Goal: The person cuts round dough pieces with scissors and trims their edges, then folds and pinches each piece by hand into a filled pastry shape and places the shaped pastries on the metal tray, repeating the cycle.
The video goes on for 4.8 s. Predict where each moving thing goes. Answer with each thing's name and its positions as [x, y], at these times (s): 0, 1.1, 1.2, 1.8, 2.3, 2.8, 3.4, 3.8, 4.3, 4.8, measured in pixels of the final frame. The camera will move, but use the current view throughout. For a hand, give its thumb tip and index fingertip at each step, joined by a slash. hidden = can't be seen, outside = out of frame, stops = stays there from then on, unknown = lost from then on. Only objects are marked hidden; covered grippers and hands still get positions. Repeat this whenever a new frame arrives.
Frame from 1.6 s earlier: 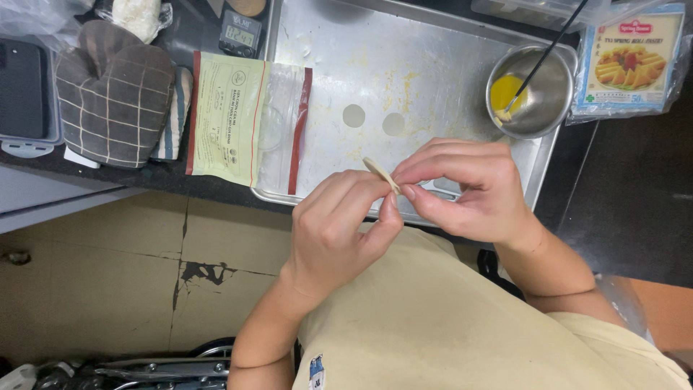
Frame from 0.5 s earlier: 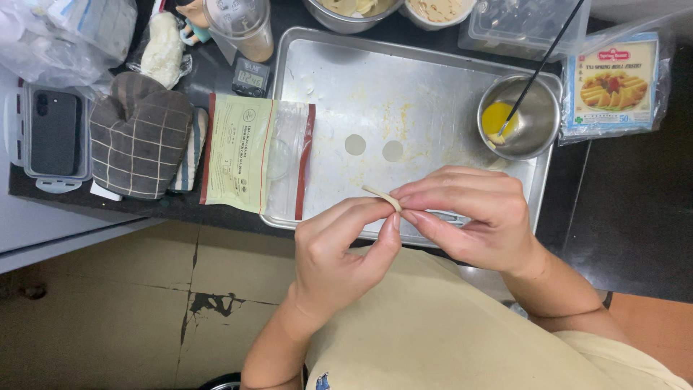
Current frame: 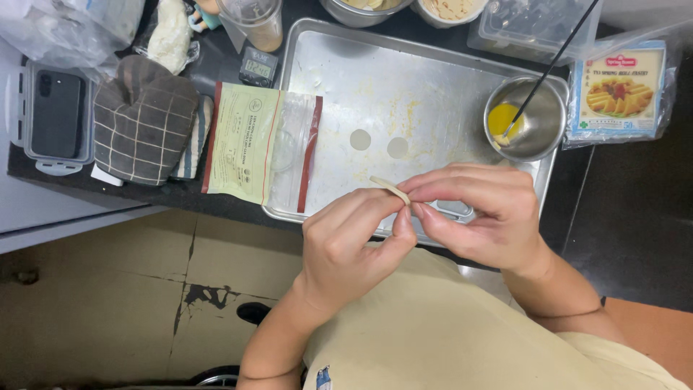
stack of round pastry pieces: [392, 190] [387, 191] [386, 191] [385, 195] [387, 195] [388, 196] [397, 178] [394, 175] [388, 168] [392, 170]
left hand: [404, 209]/[399, 198] [401, 212]/[392, 209] [401, 211]/[392, 210] [402, 218]/[391, 215] [403, 219]/[394, 216] [403, 220]/[392, 219] [403, 206]/[393, 196] [400, 196]/[397, 184] [407, 187]/[390, 171] [396, 176]/[395, 172]
right hand: [419, 208]/[415, 196] [415, 208]/[414, 197] [415, 208]/[411, 196] [409, 210]/[409, 201] [409, 213]/[411, 203] [409, 215]/[411, 203] [417, 200]/[417, 190] [408, 205]/[408, 172] [402, 176]/[407, 167] [408, 182]/[413, 159]

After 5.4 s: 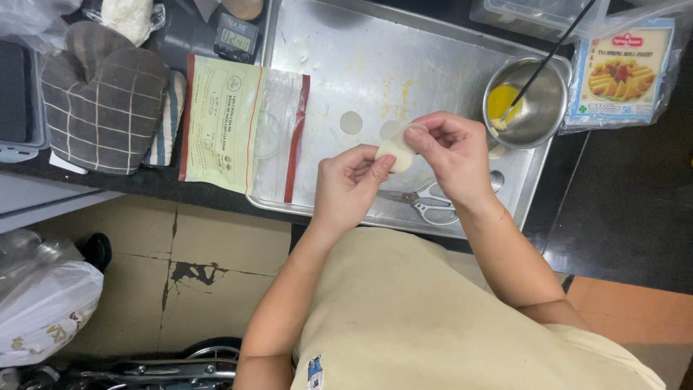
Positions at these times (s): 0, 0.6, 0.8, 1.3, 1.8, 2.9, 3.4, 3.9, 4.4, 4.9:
stack of round pastry pieces: [394, 158] [350, 156] [355, 157] [359, 145] [370, 140] [376, 167] [362, 161] [375, 169] [346, 177] [351, 175]
thin round pastry piece: [404, 140] [417, 96] [415, 99] stops
thin round pastry piece: hidden hidden hidden hidden hidden hidden hidden [391, 148] [417, 143] hidden
left hand: [389, 159]/[392, 156] [345, 155]/[350, 149] [352, 154]/[358, 147] [344, 145]/[354, 134] [366, 161]/[370, 147] [373, 184]/[370, 176] [366, 172]/[363, 164] [373, 176]/[367, 176] [342, 179]/[339, 186] [346, 178]/[344, 184]
right hand: [410, 132]/[408, 129] [420, 95]/[419, 89] [425, 86]/[431, 73] [430, 40]/[452, 16] [380, 157]/[379, 144] [391, 177]/[391, 168] [377, 170]/[371, 158] [402, 138]/[393, 140] [420, 136]/[419, 136] [411, 106]/[434, 72]

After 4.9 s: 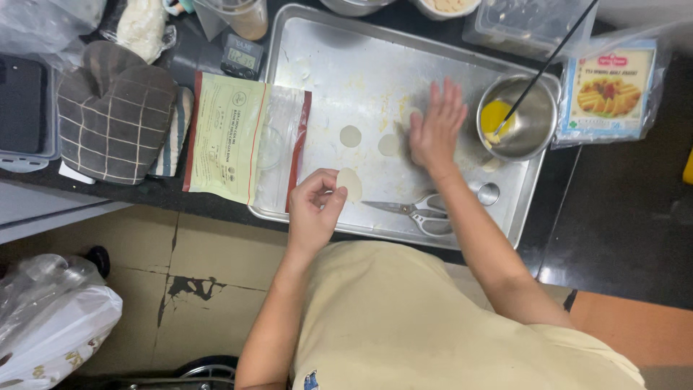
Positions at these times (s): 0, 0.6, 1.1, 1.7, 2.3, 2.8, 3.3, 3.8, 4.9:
stack of round pastry pieces: [349, 185] [369, 166] [336, 191] [338, 203] [340, 204] [342, 204] [341, 202] [341, 205] [331, 203]
left hand: [344, 188]/[342, 193] [368, 176]/[366, 174] [344, 210]/[343, 205] [348, 228]/[343, 225] [349, 230]/[346, 227] [350, 231]/[345, 231] [346, 229]/[344, 222] [349, 230]/[348, 226] [341, 229]/[334, 230]
right hand: [408, 120]/[429, 88] [395, 168]/[396, 162] [364, 202]/[359, 194] [368, 214]/[363, 206] [372, 215]/[366, 207] [371, 215]/[368, 208] [372, 213]/[366, 205] [373, 216]/[368, 208] [367, 213]/[359, 207]

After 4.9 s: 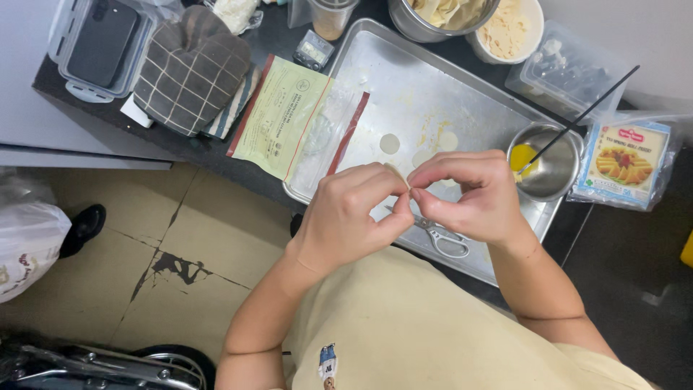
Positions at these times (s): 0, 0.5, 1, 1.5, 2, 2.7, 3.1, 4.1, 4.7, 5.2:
stack of round pastry pieces: [397, 175] [379, 163] [373, 167] [369, 171] [383, 170] [351, 190] [369, 193] hidden hidden [414, 188]
thin round pastry piece: hidden hidden hidden [385, 173] [395, 175] [408, 179] [405, 184] stops
left hand: [405, 197]/[400, 195] [382, 188]/[375, 180] [379, 182]/[377, 176] [374, 186]/[368, 180] [386, 175]/[384, 175] [346, 186]/[345, 186] [370, 191]/[369, 188] [339, 178]/[343, 175] [406, 191]/[405, 177] [413, 184]/[410, 181]
right hand: [422, 194]/[417, 187] [397, 185]/[396, 179] [388, 179]/[384, 165] [395, 162]/[388, 161] [397, 167]/[395, 164] [409, 173]/[404, 170] [418, 158]/[425, 141] [346, 161]/[354, 129] [479, 133]/[475, 141] [462, 146]/[466, 149]

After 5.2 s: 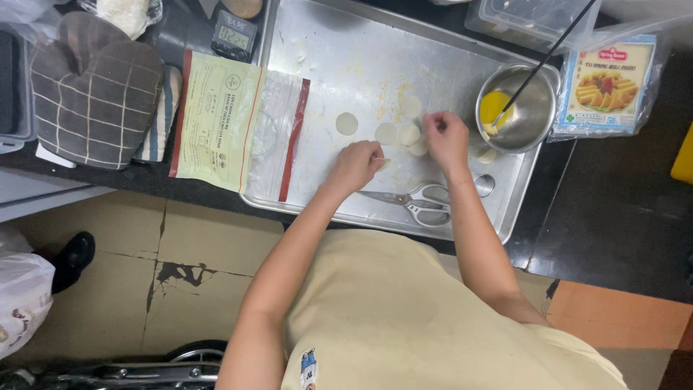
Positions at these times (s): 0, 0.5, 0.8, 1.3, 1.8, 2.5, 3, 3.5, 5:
green zip bag with red edges: [240, 125] [240, 125] [240, 125] [240, 125] [240, 125] [237, 121] [222, 122] [220, 117] [229, 128]
thick stack of round pastry pieces: hidden hidden hidden hidden hidden hidden [201, 155] hidden [274, 130]
left hand: [380, 160]/[376, 158] [386, 137]/[387, 126] [389, 131]/[389, 123] [384, 126]/[380, 122] [347, 127]/[343, 115] [283, 159]/[269, 142] [181, 151]/[175, 145] [225, 148]/[221, 136] [287, 149]/[276, 132]
right hand: [424, 109]/[429, 110] [406, 137]/[416, 128] [418, 146]/[420, 130] [421, 148]/[424, 139] [408, 116]/[412, 100] [327, 183]/[330, 171] [270, 178]/[268, 165] [228, 150]/[222, 142] [299, 136]/[304, 124]

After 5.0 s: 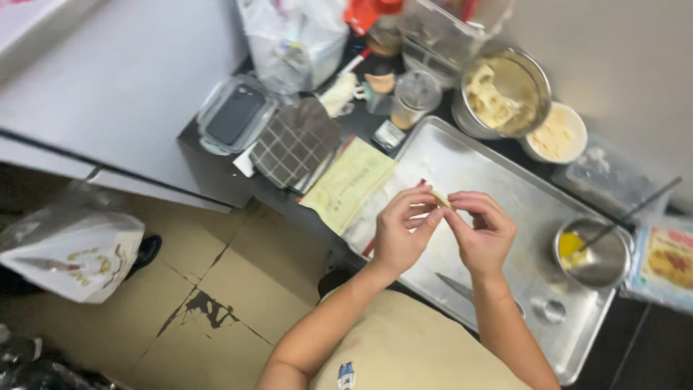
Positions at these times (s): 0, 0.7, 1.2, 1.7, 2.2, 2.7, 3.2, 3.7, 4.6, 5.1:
thick stack of round pastry pieces: [440, 198] [518, 228] [522, 237] [528, 239] [523, 241] [498, 237] [481, 241] [491, 230] [520, 233] [522, 233]
thin round pastry piece: hidden hidden hidden hidden hidden hidden [520, 236] [481, 212] stops
left hand: [438, 214]/[433, 201] [500, 251]/[501, 238] [503, 260]/[506, 244] [510, 263]/[511, 249] [508, 254]/[510, 241] [487, 246]/[491, 237] [459, 243]/[464, 242] [476, 242]/[476, 233] [507, 259]/[507, 245] [510, 261]/[510, 247]
right hand: [446, 209]/[453, 203] [513, 252]/[517, 242] [516, 262]/[521, 250] [520, 265]/[527, 252] [521, 262]/[526, 254] [488, 255]/[502, 239] [528, 241]/[517, 239] [499, 255]/[509, 246] [519, 258]/[523, 249] [521, 261]/[525, 250]

